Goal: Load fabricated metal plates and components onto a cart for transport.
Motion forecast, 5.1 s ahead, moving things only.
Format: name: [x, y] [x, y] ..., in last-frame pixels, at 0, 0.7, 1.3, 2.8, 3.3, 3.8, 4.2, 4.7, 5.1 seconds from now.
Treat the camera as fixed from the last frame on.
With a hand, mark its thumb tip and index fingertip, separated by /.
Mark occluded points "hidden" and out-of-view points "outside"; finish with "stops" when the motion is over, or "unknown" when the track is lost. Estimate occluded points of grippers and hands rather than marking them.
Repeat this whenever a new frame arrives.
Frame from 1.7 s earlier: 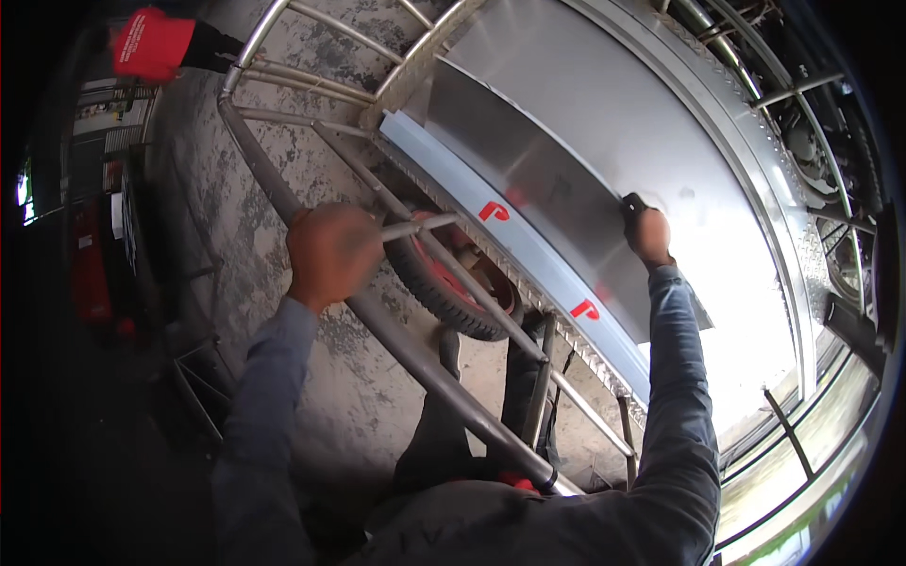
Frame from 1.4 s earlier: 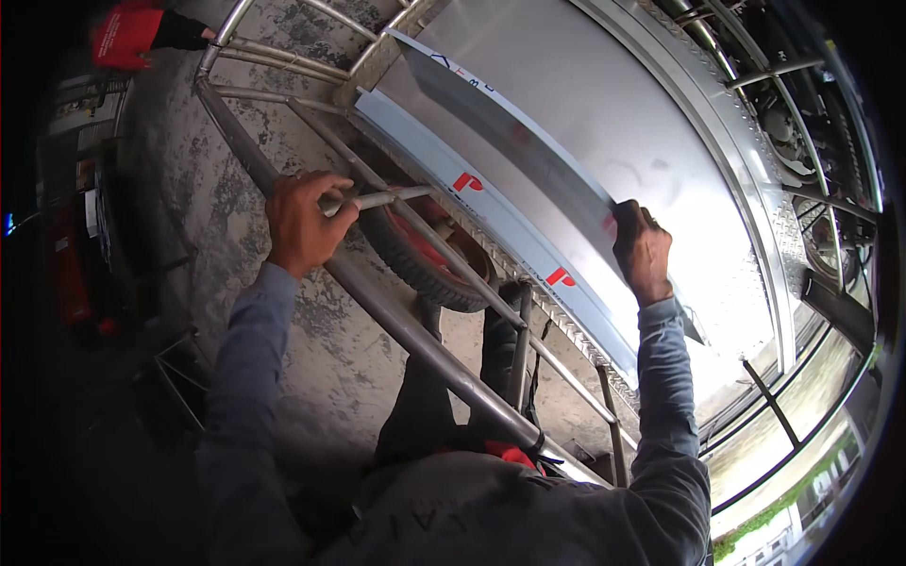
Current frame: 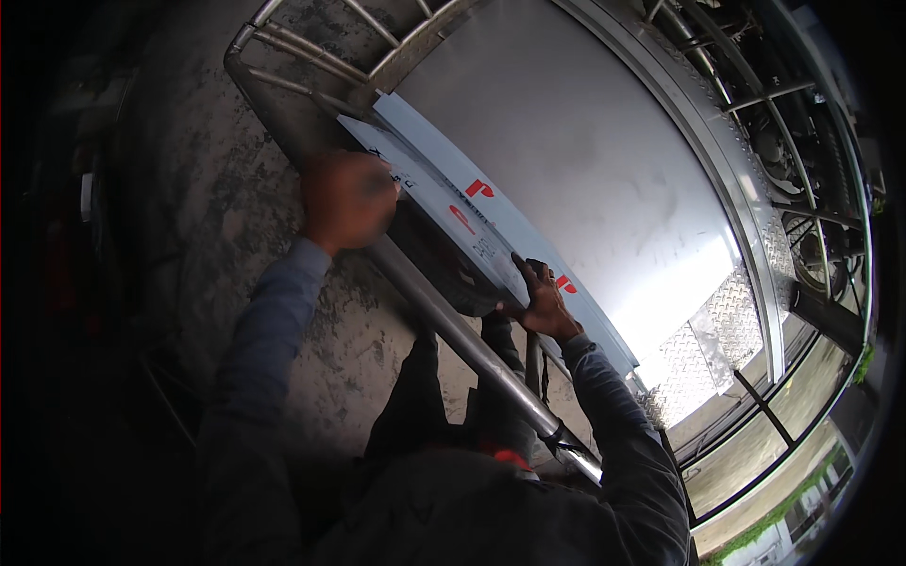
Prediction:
long metal plate with blue film: [460, 229] [438, 167] stops
left hand: [394, 182]/[387, 165] [221, 301]/[227, 290] [159, 239]/[163, 236] [120, 138]/[123, 141] [102, 154]/[104, 157] [89, 171]/[89, 172] [80, 204]/[79, 207] [86, 217]/[86, 220] [80, 215]/[80, 217]
right hand: [502, 305]/[518, 250] [476, 295]/[477, 259] [217, 89]/[225, 75] [150, 59]/[149, 60] [146, 96]/[150, 94] [131, 99]/[132, 98] [85, 157]/[87, 156] [86, 175]/[88, 172] [87, 169]/[88, 168]

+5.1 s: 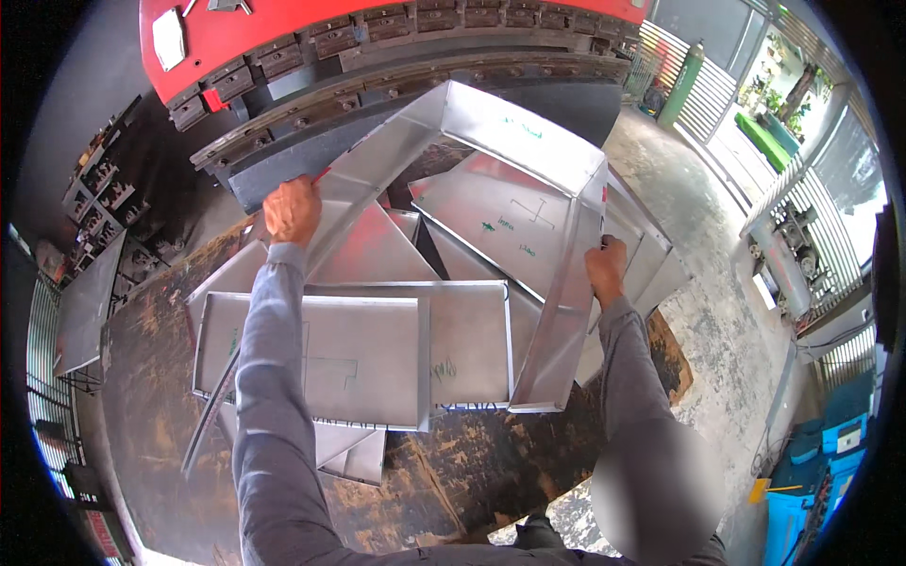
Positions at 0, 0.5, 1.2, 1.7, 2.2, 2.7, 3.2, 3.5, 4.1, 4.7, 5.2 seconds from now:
U-shaped sheet metal frame: [524, 134] outside hidden hidden hidden hidden hidden hidden hidden hidden hidden
left hand: [318, 181]/[305, 185] outside unknown
right hand: [591, 245]/[597, 239] [666, 348]/[665, 297] outside unknown

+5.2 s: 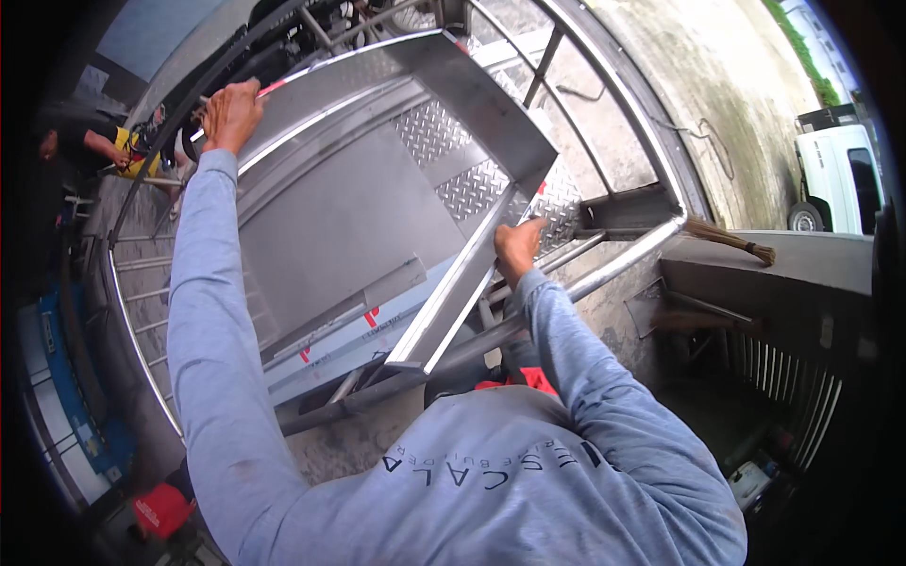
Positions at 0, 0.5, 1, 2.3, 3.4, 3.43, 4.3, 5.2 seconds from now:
U-shaped sheet metal frame: [488, 110] [518, 121] [503, 130] [533, 149] hidden hidden hidden hidden
left hand: [262, 93]/[248, 94] [321, 121]/[314, 116] [327, 117]/[321, 118] [392, 226]/[385, 215] [434, 555]/[423, 552] [437, 562]/[427, 560] outside outside
right hand: [503, 226]/[531, 214] [499, 250]/[483, 224] [518, 243]/[508, 239] [544, 240]/[541, 243] [337, 383]/[327, 381] [336, 403]/[328, 402] outside [273, 535]/[273, 532]

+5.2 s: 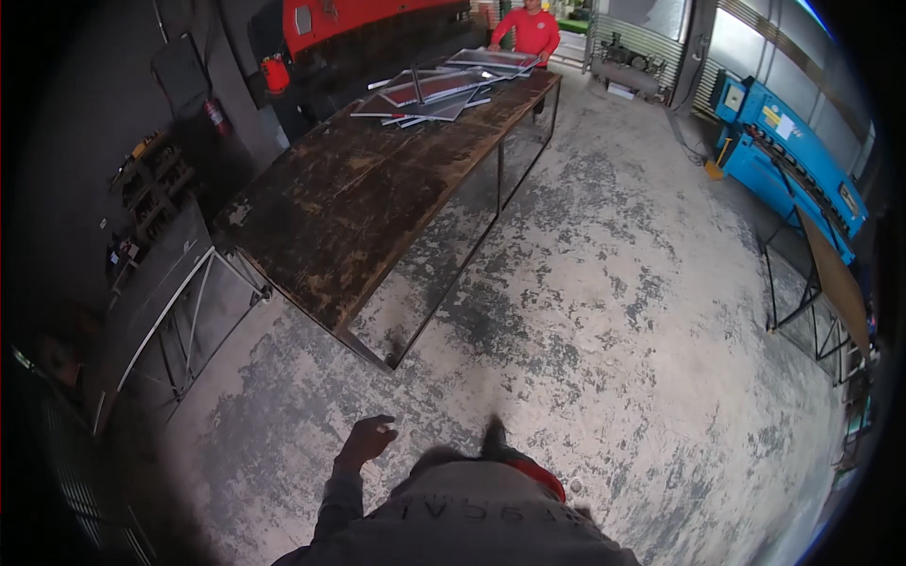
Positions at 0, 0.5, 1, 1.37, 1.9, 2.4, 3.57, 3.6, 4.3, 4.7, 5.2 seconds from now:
long thin metal channel: [418, 88] [418, 88] [418, 88] [418, 84] [391, 95] [403, 124] [433, 36] [433, 36] [433, 36] [433, 36] hidden
wide rectangular metal tray: [429, 89] [429, 89] [429, 89] [429, 89] [429, 89] [441, 94] [450, 123] [456, 125] [572, 182] [608, 258] [670, 362]
narrow rectangular metal tray: hidden [486, 81] [486, 81] [486, 81] [486, 81] [486, 81] [459, 89] [457, 89] [440, 59] [429, 76] [401, 270]
left hand: [394, 427]/[389, 414] [409, 190]/[408, 191] [432, 86]/[422, 84] [423, 105]/[416, 108] [446, 144]/[445, 150] [464, 169]/[459, 180] [492, 79]/[490, 88] [497, 79]/[494, 89] [603, 154]/[601, 156] [638, 220]/[638, 226] [686, 329]/[687, 330]
right hand: [567, 506]/[568, 503] [575, 238]/[572, 234] [572, 265]/[574, 266] [572, 121]/[571, 121] [510, 79]/[510, 81] [481, 77]/[479, 80] [494, 83]/[486, 77] [493, 83]/[486, 78] [482, 48]/[481, 45] [491, 40]/[488, 35] [396, 169]/[387, 157]

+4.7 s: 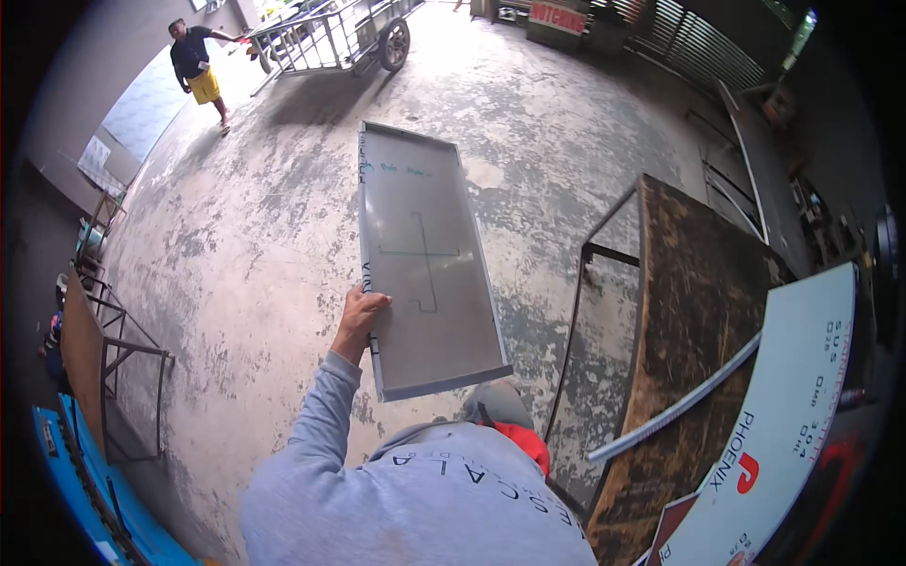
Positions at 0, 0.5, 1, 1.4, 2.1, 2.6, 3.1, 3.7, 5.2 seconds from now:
wide rectangular metal tray: [428, 258] [381, 121] [369, 55] [398, 11] outside outside outside outside [390, 13]
narrow rectangular metal tray: [772, 424] [628, 128] [577, 100] [567, 103] [533, 42] [507, 2] outside outside outside
left hand: [385, 289]/[384, 285] [359, 133]/[357, 135] [366, 63]/[365, 63] [395, 10]/[393, 12] outside outside outside outside outside
right hand: [740, 552]/[742, 565] [689, 135]/[702, 133] [605, 88]/[614, 86] [584, 90]/[594, 92] [538, 36]/[543, 38] [508, 7]/[510, 10] outside outside outside

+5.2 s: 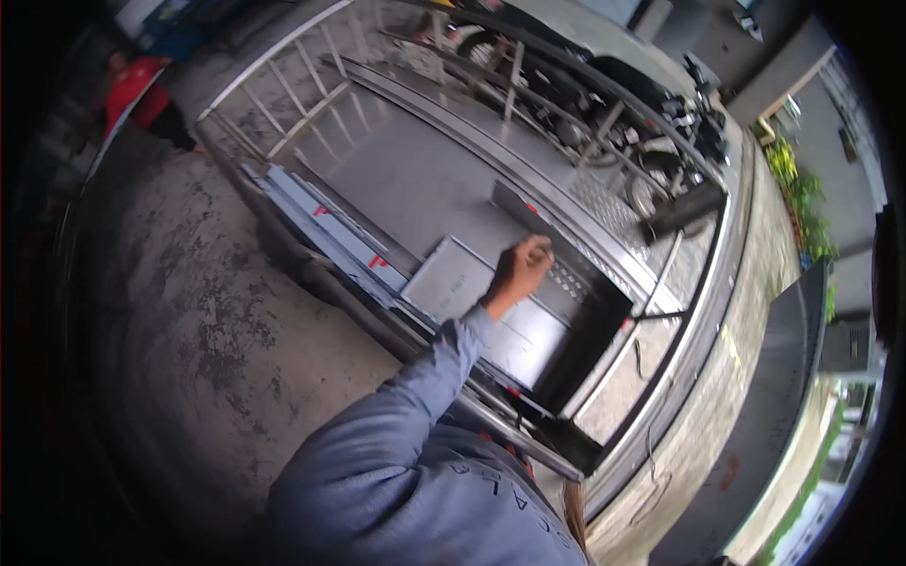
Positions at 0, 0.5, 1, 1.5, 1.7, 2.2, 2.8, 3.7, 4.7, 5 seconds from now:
narrow rectangular metal tray: [757, 424] [547, 232] [501, 268] [476, 337] [467, 339] [461, 324] hidden hidden hidden hidden
large flanged metal panels: hidden [407, 11] [407, 11] [407, 11] [407, 11] [407, 11] [305, 66] [350, 96] [360, 96] [380, 105]
left hand: [551, 250]/[547, 239] [474, 352]/[469, 339] [464, 349]/[456, 341] [460, 343]/[455, 339] [462, 346]/[457, 340] [355, 228]/[350, 210] [304, 154]/[306, 165] [344, 226]/[339, 232] [342, 220]/[338, 223] [327, 212]/[333, 218]
right hand: [695, 560]/[706, 555] [640, 317]/[652, 313] [547, 300]/[547, 296] [520, 351]/[526, 344] [516, 357]/[518, 349] [512, 314]/[513, 306] [390, 93]/[404, 84] [414, 143]/[433, 142] [430, 144]/[436, 149] [423, 144]/[427, 149]

